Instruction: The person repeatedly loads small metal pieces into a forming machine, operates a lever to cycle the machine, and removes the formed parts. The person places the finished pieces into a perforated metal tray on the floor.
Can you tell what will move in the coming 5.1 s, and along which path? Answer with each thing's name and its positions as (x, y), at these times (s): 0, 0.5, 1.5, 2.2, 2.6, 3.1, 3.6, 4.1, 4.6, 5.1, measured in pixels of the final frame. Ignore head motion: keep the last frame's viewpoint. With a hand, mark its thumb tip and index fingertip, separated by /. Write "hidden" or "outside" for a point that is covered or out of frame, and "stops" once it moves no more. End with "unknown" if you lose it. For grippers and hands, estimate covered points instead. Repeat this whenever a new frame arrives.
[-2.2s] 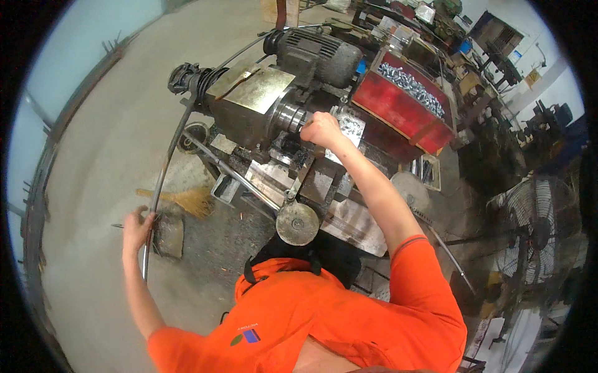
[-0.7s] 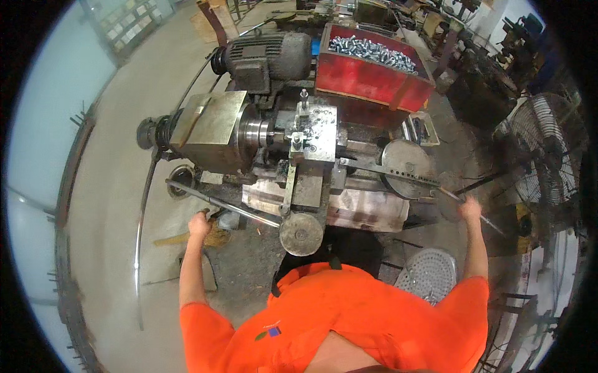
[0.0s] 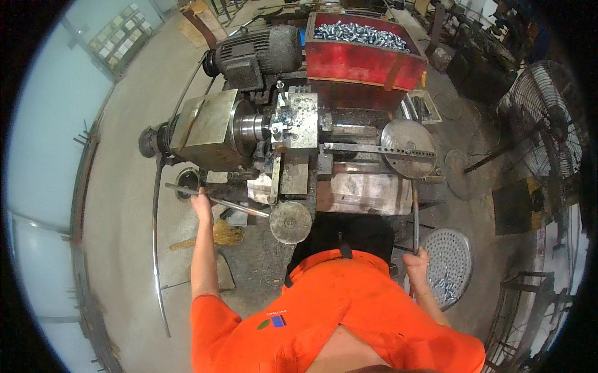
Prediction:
long steel chuck lever: (155, 202) (155, 202) (155, 202) (157, 201) (167, 196) (166, 189) (159, 200) stops
steel feed lever with large disc: (416, 224) (435, 212) (476, 192) stops
small metal piece: (270, 130) (270, 130) (270, 130) (263, 130) (254, 129) hidden hidden hidden hidden hidden
small metal piece: hidden hidden hidden hidden hidden hidden (453, 281) (439, 279) (380, 207) (306, 191)
left hand: (201, 187)/(203, 187) (198, 191)/(203, 199) (235, 221)/(227, 216) (162, 245)/(155, 247) (180, 243)/(175, 254) (178, 226)/(177, 227) (170, 222)/(172, 220) (167, 224)/(166, 223) (268, 182)/(273, 186) (298, 197)/(293, 203)
right hand: (409, 256)/(409, 251) (440, 245)/(448, 237) (419, 210)/(421, 197) (264, 140)/(265, 133) (260, 140)/(259, 133) (331, 59)/(324, 39) (457, 279)/(459, 279) (435, 278)/(439, 278) (380, 223)/(375, 211) (311, 214)/(298, 204)

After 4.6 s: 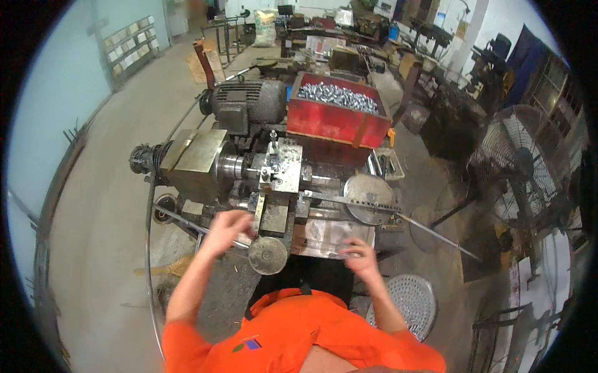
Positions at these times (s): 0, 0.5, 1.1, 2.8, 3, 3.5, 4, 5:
steel feed lever with large disc: (437, 235) (437, 235) (437, 235) (432, 232) (418, 244) (379, 261) (429, 234) (436, 231)
small metal piece: (346, 250) (281, 231) (255, 167) (248, 174) stops
left hand: (249, 217)/(252, 223) (276, 233)/(270, 239) (139, 252)/(133, 249) (181, 239)/(177, 236) (167, 220)/(171, 227) (177, 217)/(179, 220) (183, 217)/(185, 226) (206, 258)/(198, 256)
right hand: (346, 263)/(342, 252) (286, 249)/(276, 238) (254, 178)/(251, 174) (432, 239)/(436, 230) (423, 259)/(428, 253) (373, 291)/(374, 287) (432, 239)/(442, 225) (348, 207)/(348, 192)

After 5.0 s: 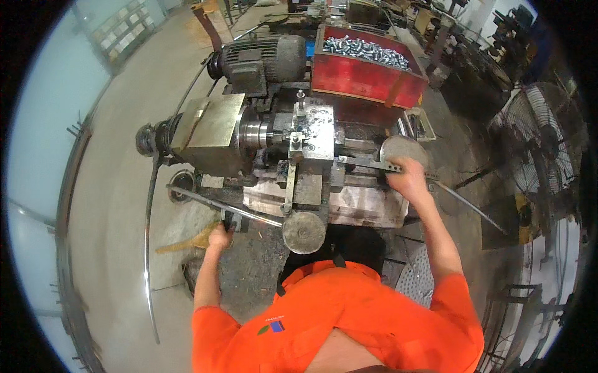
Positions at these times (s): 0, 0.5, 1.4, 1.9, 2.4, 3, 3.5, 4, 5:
long steel chuck lever: (149, 203) (152, 200) (170, 211) (170, 211) (170, 211) (170, 211) (170, 211) (170, 211) (146, 204)
small metal piece: hidden hidden hidden (419, 300) (431, 284) (353, 205) (320, 180) (292, 130) (294, 130)
left hand: (233, 228)/(224, 226) (142, 246)/(150, 256) (223, 197)/(218, 190) (249, 186)/(245, 190) (243, 191)/(238, 195) (348, 201)/(341, 207) (315, 185)/(313, 190) (230, 183)/(231, 176) (135, 256)/(133, 253)
right hand: (391, 176)/(390, 159) (274, 148)/(273, 139) (358, 165)/(356, 139) (410, 300)/(415, 300) (426, 286)/(430, 287) (368, 237)/(359, 221) (331, 215)/(317, 203) (299, 157)/(296, 148) (289, 142)/(289, 139)

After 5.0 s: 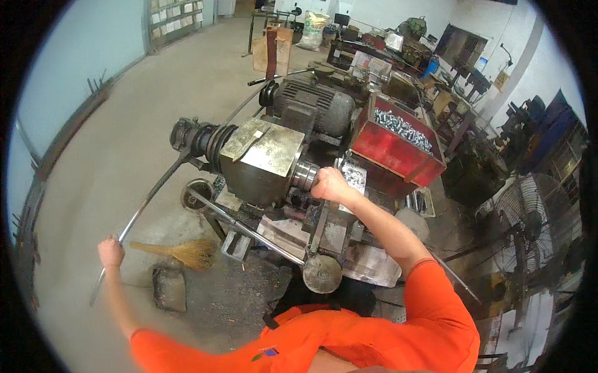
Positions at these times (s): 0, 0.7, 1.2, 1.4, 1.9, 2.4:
long steel chuck lever: (149, 198) (162, 197) stops
short steel lever with round hub: (245, 228) (245, 228) (239, 232) (236, 231) (230, 232) (228, 232)
steel feed lever with large disc: (450, 272) (450, 272) (421, 289) (405, 292) (414, 290) (450, 274)
lathe carriage with tool block: (352, 182) (352, 182) (341, 186) (338, 185) (326, 184) (329, 187)
small metal piece: (317, 179) (300, 181) stops
left hand: (116, 245)/(115, 241) (210, 245)/(207, 238) (219, 206)/(217, 211) (217, 208)/(216, 210) (216, 210)/(216, 217) (217, 232)/(205, 226)
right hand: (318, 190)/(317, 187) (428, 258)/(431, 243) (420, 312)/(426, 309) (394, 322)/(396, 323) (413, 315)/(417, 311) (422, 282)/(439, 268)

